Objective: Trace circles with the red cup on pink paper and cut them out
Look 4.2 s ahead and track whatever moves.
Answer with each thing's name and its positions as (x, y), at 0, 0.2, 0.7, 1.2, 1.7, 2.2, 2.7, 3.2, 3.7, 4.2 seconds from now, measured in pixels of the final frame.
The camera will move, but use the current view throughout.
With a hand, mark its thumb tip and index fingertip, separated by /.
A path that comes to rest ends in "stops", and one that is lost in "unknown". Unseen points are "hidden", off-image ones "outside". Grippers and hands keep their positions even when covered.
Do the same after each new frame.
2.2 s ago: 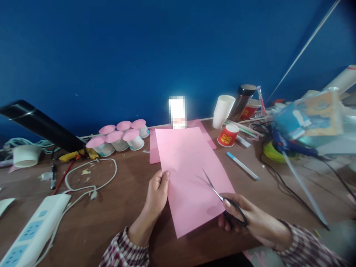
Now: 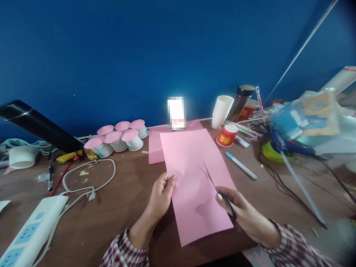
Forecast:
black-handled scissors: (219, 193) (219, 193) (218, 187) (217, 186) (217, 187) (220, 197) (216, 194) (215, 192) (210, 183) (202, 162)
pink paper sheet: (196, 184) (198, 187) (197, 189) (199, 192) (200, 196) (201, 204) (199, 203) (198, 201) (195, 192) (191, 179)
left hand: (177, 177)/(176, 183) (178, 177)/(179, 182) (180, 179)/(183, 175) (180, 180)/(184, 174) (181, 180)/(184, 173) (173, 170)/(175, 170) (176, 174)/(171, 162) (174, 173)/(171, 164) (171, 168)/(168, 162) (170, 156)/(167, 150)
right hand: (215, 194)/(214, 202) (217, 192)/(212, 198) (215, 186)/(213, 195) (214, 186)/(209, 191) (213, 188)/(213, 196) (215, 201)/(214, 207) (214, 196)/(215, 205) (211, 194)/(217, 204) (206, 186)/(208, 192) (196, 161)/(200, 168)

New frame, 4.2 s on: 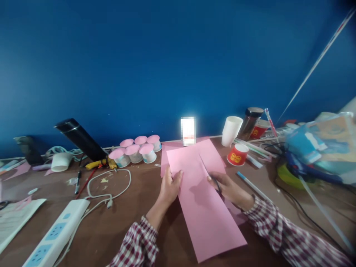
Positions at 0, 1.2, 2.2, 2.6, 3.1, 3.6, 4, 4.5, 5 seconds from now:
black-handled scissors: (212, 179) (210, 176) (211, 177) (211, 177) (215, 177) (215, 177) (215, 173) (215, 173) (220, 169)
pink paper sheet: (201, 197) (201, 198) (201, 199) (201, 199) (202, 200) (201, 201) (195, 200) (192, 204) (185, 186)
left hand: (182, 171)/(179, 165) (186, 176)/(183, 169) (187, 178)/(184, 171) (187, 178)/(185, 171) (189, 180)/(188, 173) (188, 180)/(187, 173) (177, 173)/(176, 169) (172, 176)/(169, 180) (163, 169)/(162, 167)
right hand: (206, 178)/(210, 186) (205, 180)/(209, 183) (206, 181)/(203, 176) (206, 179)/(204, 179) (208, 177)/(206, 176) (209, 177)/(208, 178) (210, 173)/(209, 174) (210, 175)/(209, 173) (215, 168)/(213, 168)

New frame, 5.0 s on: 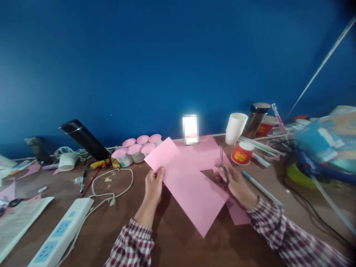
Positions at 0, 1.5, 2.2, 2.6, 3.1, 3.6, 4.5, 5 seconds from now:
black-handled scissors: (223, 168) (234, 162) (210, 187) (209, 183) (209, 182) (210, 182) (212, 181) (213, 182)
pink paper sheet: (187, 185) (193, 168) (175, 155) (187, 159) (188, 160) (185, 162) (188, 163) (187, 164)
left hand: (164, 168)/(164, 166) (175, 174)/(177, 183) (168, 169)/(173, 174) (177, 172)/(183, 179) (178, 173)/(185, 181) (179, 174)/(185, 181) (183, 174)/(188, 185) (183, 176)/(189, 185)
right hand: (218, 168)/(216, 167) (227, 163)/(229, 156) (206, 192)/(203, 188) (205, 189)/(202, 185) (206, 187)/(203, 184) (206, 186)/(203, 184) (206, 185)/(208, 187) (206, 183)/(207, 186)

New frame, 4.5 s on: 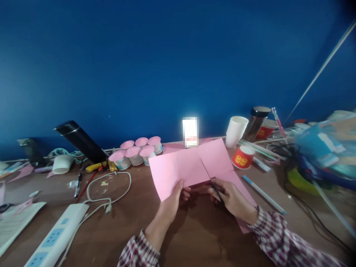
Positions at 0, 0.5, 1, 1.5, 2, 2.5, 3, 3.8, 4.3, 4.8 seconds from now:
black-handled scissors: (214, 186) (214, 187) (216, 182) (217, 181) (219, 178) (223, 175) (232, 167) (208, 194) (210, 192) (210, 191)
left hand: (183, 179)/(188, 190) (183, 180)/(189, 190) (188, 184)/(193, 195) (189, 185)/(195, 197) (189, 185)/(192, 194) (187, 182)/(189, 189) (182, 179)/(182, 186) (178, 178)/(179, 182) (181, 179)/(182, 187) (181, 180)/(182, 186)
right hand: (207, 191)/(209, 192) (207, 189)/(208, 192) (209, 185)/(212, 190) (211, 182)/(215, 190) (213, 180)/(212, 179) (214, 179)/(216, 173) (222, 172)/(224, 164) (206, 202)/(203, 196) (206, 199)/(202, 195) (205, 198)/(204, 193)

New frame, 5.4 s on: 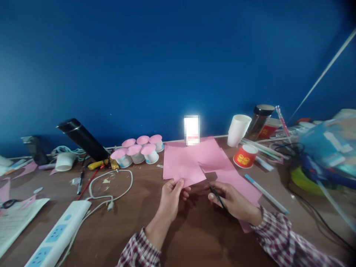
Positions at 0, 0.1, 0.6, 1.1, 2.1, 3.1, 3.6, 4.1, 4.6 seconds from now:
black-handled scissors: (212, 190) (213, 190) (214, 188) (214, 188) (217, 185) (217, 182) (218, 181) (232, 171) (247, 177)
pink paper sheet: (192, 163) (193, 165) (194, 168) (193, 168) (195, 173) (198, 176) (199, 177) (193, 174) (200, 189)
left hand: (185, 179)/(185, 185) (186, 179)/(186, 186) (190, 181)/(189, 189) (189, 181)/(189, 188) (193, 184)/(193, 192) (196, 187)/(197, 194) (198, 188)/(197, 196) (190, 183)/(189, 190) (190, 186)/(189, 181)
right hand: (207, 195)/(204, 192) (207, 194)/(203, 192) (208, 194)/(211, 197) (209, 193)/(212, 197) (210, 189)/(212, 194) (211, 187)/(216, 193) (212, 187)/(217, 192) (225, 172)/(222, 168) (241, 180)/(242, 174)

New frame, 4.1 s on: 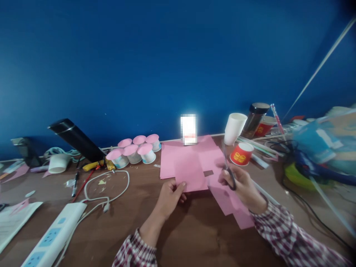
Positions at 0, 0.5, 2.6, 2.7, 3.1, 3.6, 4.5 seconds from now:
black-handled scissors: (228, 169) (243, 175) (189, 191) stops
pink paper sheet: (190, 173) (197, 188) (195, 191) stops
long pink paper strip: (242, 215) (242, 215) (242, 215) (236, 196) (221, 146) (233, 70) (141, 137)
left hand: (187, 183)/(186, 190) (187, 185)/(186, 180) (182, 185)/(184, 188) (182, 186)/(183, 189) (182, 186)/(183, 189) (187, 188)/(187, 182) (164, 191)/(167, 160)
right hand: (221, 170)/(218, 167) (237, 178)/(237, 172) unknown

